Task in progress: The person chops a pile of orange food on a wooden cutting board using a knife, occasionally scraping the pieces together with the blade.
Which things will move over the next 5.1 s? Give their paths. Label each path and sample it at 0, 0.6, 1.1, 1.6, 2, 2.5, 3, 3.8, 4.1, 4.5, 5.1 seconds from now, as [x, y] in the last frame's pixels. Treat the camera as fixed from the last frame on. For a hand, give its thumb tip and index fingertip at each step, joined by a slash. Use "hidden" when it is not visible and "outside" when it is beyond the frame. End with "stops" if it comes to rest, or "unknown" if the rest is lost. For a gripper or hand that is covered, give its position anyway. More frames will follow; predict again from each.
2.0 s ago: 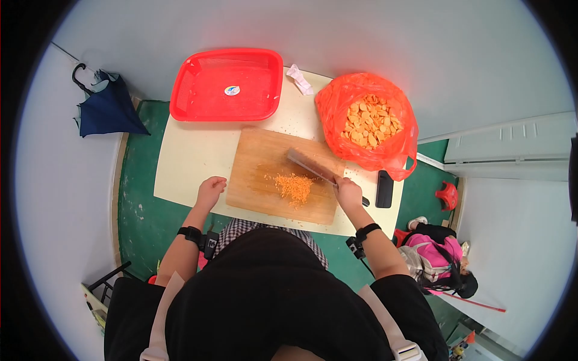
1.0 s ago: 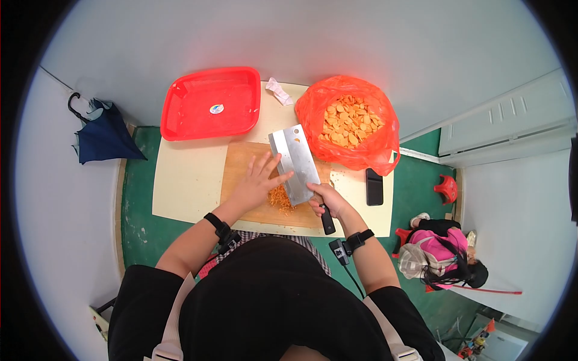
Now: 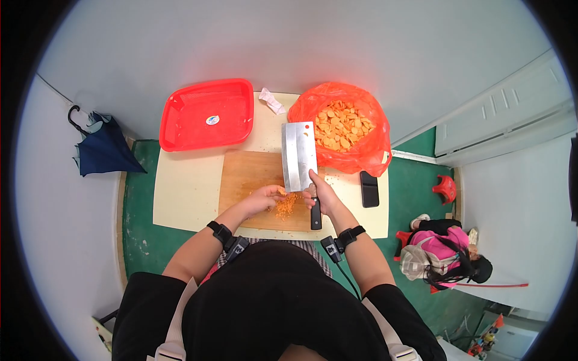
steel cleaver with black handle: [302, 163] [315, 188] [313, 201] [305, 218] [286, 207] [269, 211] [252, 214] [273, 211] [278, 210] [280, 208] [280, 205]
pile of chopped orange food: [286, 204] [286, 204] [286, 204] [286, 204] [276, 198] [276, 197] [274, 200] [275, 194] stops
left hand: [273, 206]/[288, 195] [268, 189]/[266, 188] [259, 188]/[260, 187] [240, 188]/[242, 187] [229, 185]/[232, 185] [221, 181]/[225, 183] [225, 186]/[228, 188] [216, 165]/[220, 167] [223, 169]/[227, 171] [222, 178]/[226, 178] [222, 188]/[226, 189]
right hand: [311, 170]/[302, 183] [323, 211]/[328, 212] [317, 224]/[320, 225] [291, 236]/[292, 239] [274, 228]/[277, 231] [280, 228]/[285, 227] [264, 230]/[268, 231] [286, 228]/[290, 231] [290, 229]/[296, 231] [293, 224]/[299, 227] [295, 220]/[303, 223]

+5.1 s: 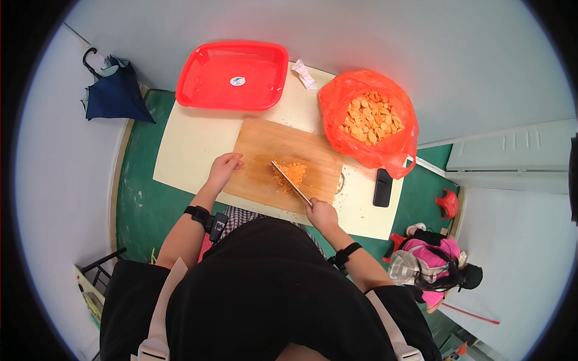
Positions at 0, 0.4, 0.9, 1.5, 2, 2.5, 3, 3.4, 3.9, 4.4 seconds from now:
left hand: [237, 155]/[241, 156] [233, 159]/[237, 159] [231, 163]/[236, 163] stops

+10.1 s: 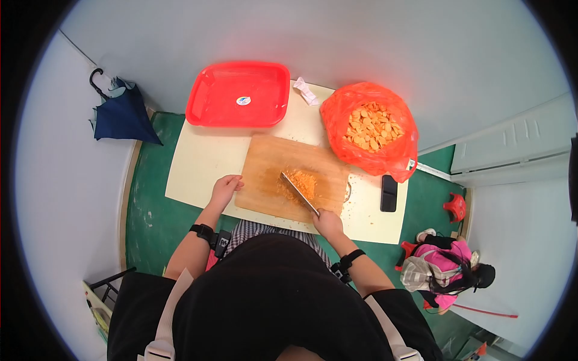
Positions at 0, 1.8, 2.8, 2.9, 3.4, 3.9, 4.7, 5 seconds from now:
steel cleaver with black handle: [302, 195] [309, 189] [317, 186] [318, 189] [323, 185] [317, 188] [311, 191] [309, 190]
right hand: [312, 213]/[318, 217] [319, 207]/[324, 214] [326, 207]/[330, 214] [325, 208]/[330, 215] [330, 206]/[333, 214] [326, 207]/[331, 213] [323, 210]/[328, 217] [321, 210]/[326, 216]

